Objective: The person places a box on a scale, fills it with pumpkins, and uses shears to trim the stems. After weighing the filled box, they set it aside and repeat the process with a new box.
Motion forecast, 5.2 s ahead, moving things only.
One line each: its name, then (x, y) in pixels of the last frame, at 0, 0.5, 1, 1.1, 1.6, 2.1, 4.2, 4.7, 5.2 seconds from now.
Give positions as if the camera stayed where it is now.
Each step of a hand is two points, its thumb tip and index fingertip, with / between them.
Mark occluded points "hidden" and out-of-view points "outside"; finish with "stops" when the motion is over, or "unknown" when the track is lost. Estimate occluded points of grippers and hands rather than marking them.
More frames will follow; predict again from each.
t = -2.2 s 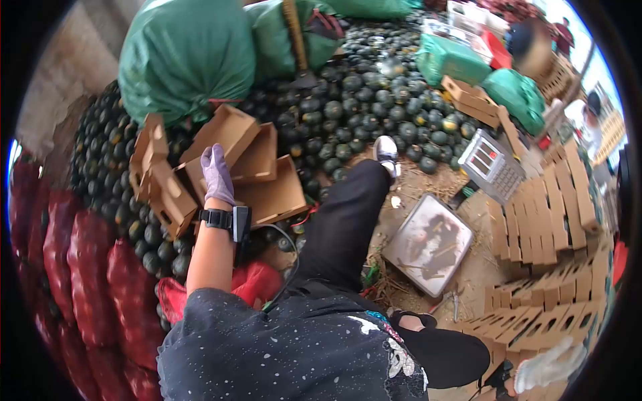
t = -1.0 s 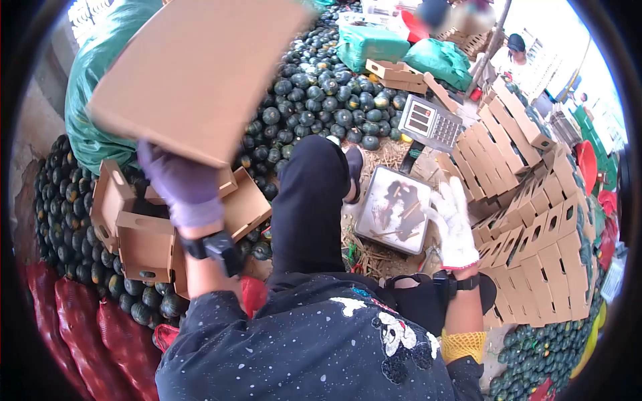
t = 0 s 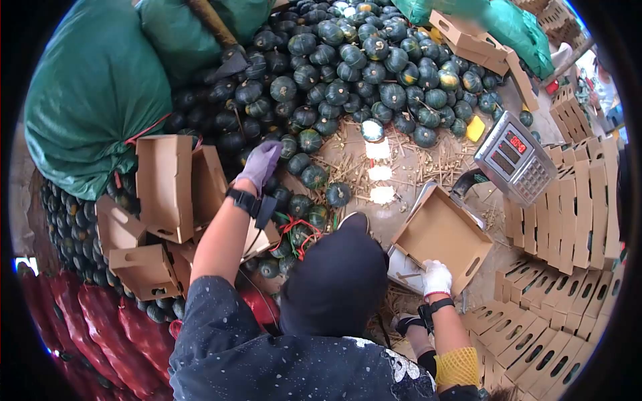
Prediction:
dark green pumpkin with a light patch: (286, 147) (317, 137) (437, 200) (438, 209) (432, 209) stops
dark green pumpkin: (306, 77) (306, 77) (330, 89) (334, 91) (423, 232) (415, 247) stops
small dark green pumpkin: (372, 130) (372, 130) (372, 130) (372, 130) (372, 130) (406, 156) (453, 218) stops
yellow-green pumpkin: hidden hidden hidden hidden hidden hidden (351, 123) (410, 187) (470, 232)
green ribbed pumpkin: hidden hidden hidden hidden hidden hidden hidden (337, 114) (320, 116)
left hand: (279, 146)/(279, 146) (328, 147)/(315, 125) (353, 100)/(342, 76) (348, 104)/(343, 81) (406, 178)/(409, 163) (414, 162)/(410, 144) (353, 125)/(349, 111) (404, 173)/(415, 175) (332, 121)/(309, 108)
right hand: (425, 272)/(426, 267) (421, 252)/(430, 238) (430, 204)/(447, 192) (427, 214)/(451, 197) (428, 213)/(434, 210) (422, 208)/(443, 195) (438, 253)/(449, 239) (430, 207)/(445, 191) (478, 228)/(482, 228)

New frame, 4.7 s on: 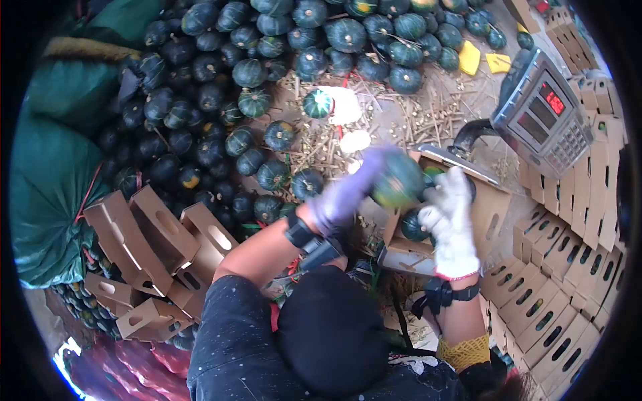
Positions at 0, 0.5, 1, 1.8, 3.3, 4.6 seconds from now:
yellow-green pumpkin: (396, 180) (484, 201) stops
green ribbed pumpkin: (255, 102) (246, 101) (302, 135) (483, 245) (479, 235) (479, 235)
left hand: (383, 167)/(402, 159) (270, 95)/(236, 90) (276, 126)/(308, 116) (393, 194)/(392, 183) (473, 242)/(490, 232) (443, 155)/(438, 133)
right hand: (431, 208)/(451, 174) (494, 199)/(498, 194) (441, 210)/(458, 191) (487, 246)/(499, 234) (486, 266)/(489, 263) (476, 265)/(484, 255)

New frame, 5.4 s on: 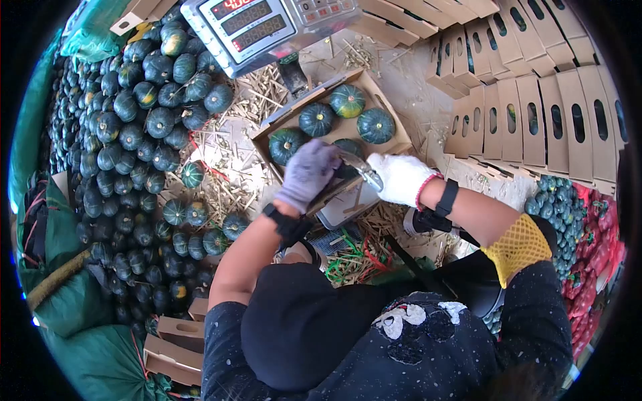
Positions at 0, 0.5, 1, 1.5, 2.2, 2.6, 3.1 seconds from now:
metal shears: (367, 173) (306, 148) (342, 177) (331, 184) (413, 119) (418, 125) (452, 134)
left hand: (330, 160)/(331, 147) (286, 160)/(282, 133) (253, 157)/(226, 145) (311, 191)/(308, 165) (231, 190)/(202, 178) (263, 209)/(263, 190) (281, 200)/(279, 179)
right hand: (376, 172)/(380, 166) (318, 148)/(323, 141) (352, 178)/(355, 168) (342, 185)/(348, 179) (405, 131)/(412, 111) (417, 139)/(423, 117) (393, 137)/(384, 139)

